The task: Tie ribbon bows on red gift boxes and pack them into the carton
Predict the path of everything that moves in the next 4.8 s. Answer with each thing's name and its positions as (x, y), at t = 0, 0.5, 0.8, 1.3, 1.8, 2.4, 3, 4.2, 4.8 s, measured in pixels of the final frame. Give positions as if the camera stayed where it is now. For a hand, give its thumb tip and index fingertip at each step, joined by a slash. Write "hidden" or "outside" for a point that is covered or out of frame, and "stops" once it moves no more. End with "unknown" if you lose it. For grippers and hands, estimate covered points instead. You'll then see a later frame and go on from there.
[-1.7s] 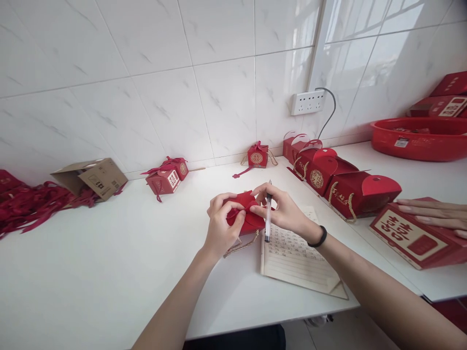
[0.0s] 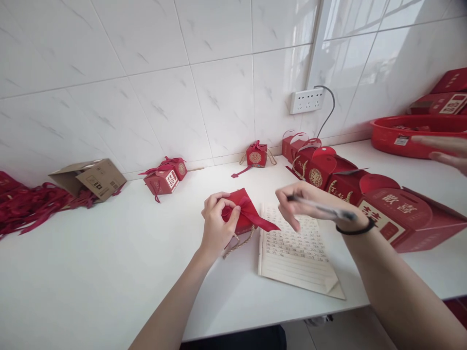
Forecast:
red gift box with gold rope handles: (242, 214) (243, 216) (241, 223) (242, 223) (241, 224) (239, 228) (238, 229) (242, 223) (246, 223)
clear pen with black cap: (321, 207) (260, 211) (261, 216) (263, 210) (266, 209) (265, 212) (265, 214) (269, 204) (268, 202)
left hand: (237, 208)/(237, 212) (238, 214)/(240, 215) (227, 217)/(232, 206) (229, 205)/(228, 202) (224, 211)/(229, 208) (226, 206)/(224, 218) (224, 200)/(228, 214) (228, 203)/(222, 216) (227, 205)/(224, 217)
right hand: (272, 213)/(289, 217) (245, 204)/(254, 202) (250, 203)/(256, 204) (248, 200)/(255, 199) (249, 199)/(255, 200) (247, 203)/(252, 204) (246, 204)/(252, 205) (252, 198)/(260, 198) (255, 199)/(264, 197)

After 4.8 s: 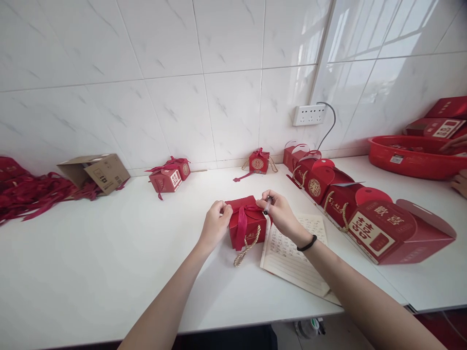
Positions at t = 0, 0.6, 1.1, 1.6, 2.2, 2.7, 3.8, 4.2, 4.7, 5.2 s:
clear pen with black cap: (268, 205) (278, 215) (285, 234) (283, 206) (273, 210) (273, 205) (272, 205) (273, 205) (273, 215) (262, 219)
left hand: (229, 206)/(225, 217) (230, 207)/(224, 217) (229, 207)/(224, 216) (229, 204)/(225, 216) (252, 224)/(261, 219) (251, 225)/(257, 228) (261, 234)/(264, 226) (262, 246)/(267, 230) (233, 202)/(224, 216) (231, 203)/(230, 210)
right hand: (256, 202)/(264, 201) (257, 216)/(268, 211) (263, 231)/(272, 228) (264, 202)/(277, 212) (251, 206)/(259, 210) (253, 200)/(259, 207) (253, 202)/(263, 208) (253, 201)/(263, 208) (256, 220)/(254, 192) (247, 225)/(252, 186)

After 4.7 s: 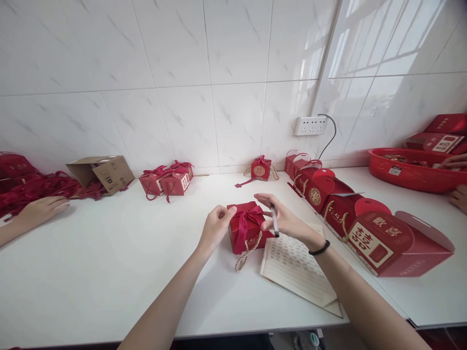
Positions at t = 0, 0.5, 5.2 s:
clear pen with black cap: (274, 221) (263, 224) hidden
right hand: (257, 225)/(256, 197) (248, 230)/(254, 192) unknown

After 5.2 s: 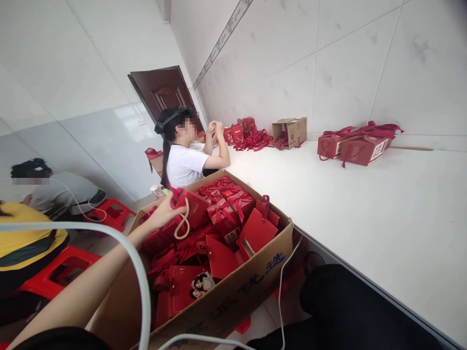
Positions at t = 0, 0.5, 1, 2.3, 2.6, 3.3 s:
red gift box with gold rope handles: (188, 209) (191, 224) hidden hidden hidden hidden
left hand: (187, 207)/(185, 197) (208, 231)/(209, 215) (362, 194)/(360, 177) outside outside outside

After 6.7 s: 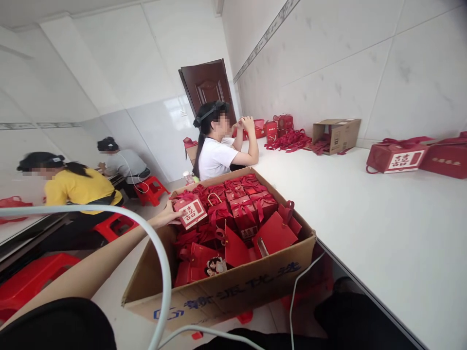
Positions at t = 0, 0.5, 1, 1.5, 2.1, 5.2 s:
red ribboned gift box with double-happiness label: (190, 210) hidden hidden hidden hidden (200, 223)
red ribboned gift box with double-happiness label: (396, 157) (396, 157) (396, 157) (396, 157) (396, 157) (178, 225)

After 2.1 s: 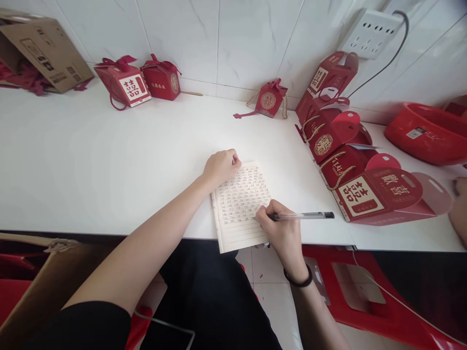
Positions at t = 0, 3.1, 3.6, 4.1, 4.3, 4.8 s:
clear pen with black cap: (296, 216) hidden hidden (324, 229) (333, 227) (306, 216)

